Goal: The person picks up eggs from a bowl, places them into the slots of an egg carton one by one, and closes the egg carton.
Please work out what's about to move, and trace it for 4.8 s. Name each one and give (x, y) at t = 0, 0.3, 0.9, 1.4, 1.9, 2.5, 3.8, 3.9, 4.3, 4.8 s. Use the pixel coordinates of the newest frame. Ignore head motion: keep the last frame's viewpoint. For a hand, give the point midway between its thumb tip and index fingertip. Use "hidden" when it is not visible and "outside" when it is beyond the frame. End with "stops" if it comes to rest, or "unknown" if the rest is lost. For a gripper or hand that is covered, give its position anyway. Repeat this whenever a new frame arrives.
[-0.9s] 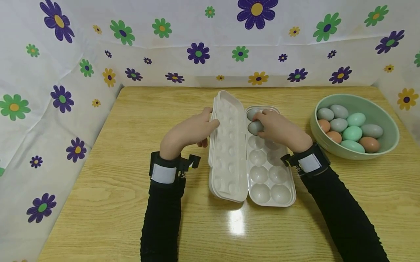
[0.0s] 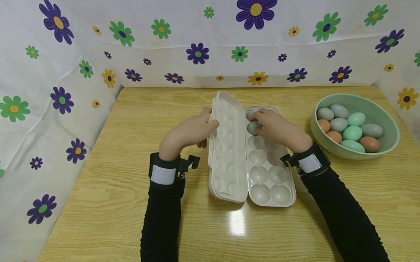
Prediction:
right hand: (243, 126) (244, 126) (245, 125) (250, 122) (267, 113) (273, 110) (296, 103) (299, 103) (308, 104) (317, 108)

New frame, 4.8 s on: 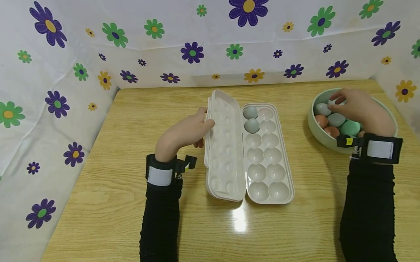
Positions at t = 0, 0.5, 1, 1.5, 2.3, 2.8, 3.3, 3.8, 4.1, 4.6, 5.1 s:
grey egg: (336, 119) (336, 119) (336, 119) (336, 119) (336, 118) (336, 116) (337, 114) (337, 112) stops
right hand: (314, 104) (319, 112) (318, 117) (320, 121) (320, 120) (319, 116) (319, 115) stops

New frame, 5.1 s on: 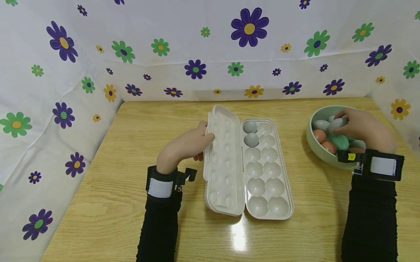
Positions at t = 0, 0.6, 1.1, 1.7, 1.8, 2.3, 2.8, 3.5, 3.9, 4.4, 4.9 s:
grey egg: (337, 126) (334, 124) (333, 122) (328, 119) (327, 119) (320, 118) (307, 119) (294, 121) (288, 123) (277, 127) (272, 129)
right hand: (319, 127) (316, 125) (315, 123) (311, 120) (310, 120) (304, 118) (292, 119) (279, 122) (274, 123) (264, 127) (260, 130)

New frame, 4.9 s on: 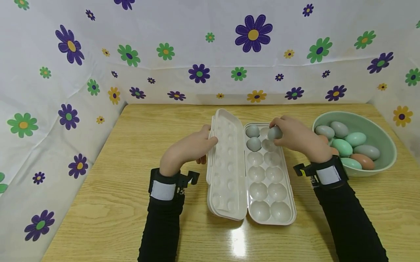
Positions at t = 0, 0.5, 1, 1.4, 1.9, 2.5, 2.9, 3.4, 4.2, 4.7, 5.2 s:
grey egg: (275, 133) (271, 132) (267, 131) stops
right hand: (262, 134) (260, 133) (257, 131) (257, 129) (257, 129) (256, 128) (257, 129) (259, 129) (279, 119) (297, 117) (308, 118)

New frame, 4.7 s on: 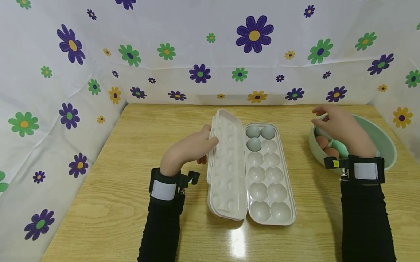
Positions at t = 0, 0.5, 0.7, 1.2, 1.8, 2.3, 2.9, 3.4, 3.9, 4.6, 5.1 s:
grey egg: (322, 132) (322, 132) (322, 132) (322, 132) (322, 132) (322, 132) (325, 132) (327, 134) (334, 127) (334, 120) (329, 120)
right hand: (298, 118) (308, 119) (312, 121) (317, 126) (315, 131) (307, 131) (308, 133) (309, 136) (315, 130) (315, 121) (310, 120)

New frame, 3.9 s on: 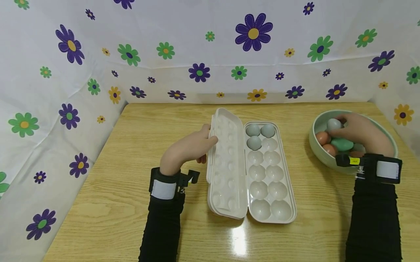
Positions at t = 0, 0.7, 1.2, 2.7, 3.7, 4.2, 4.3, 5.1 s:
grey egg: (334, 125) (334, 118) (329, 118) (305, 120) (281, 129) (272, 135) (270, 137) (269, 142)
right hand: (315, 128) (316, 120) (310, 118) (289, 121) (266, 130) (259, 136) (258, 137) (257, 139)

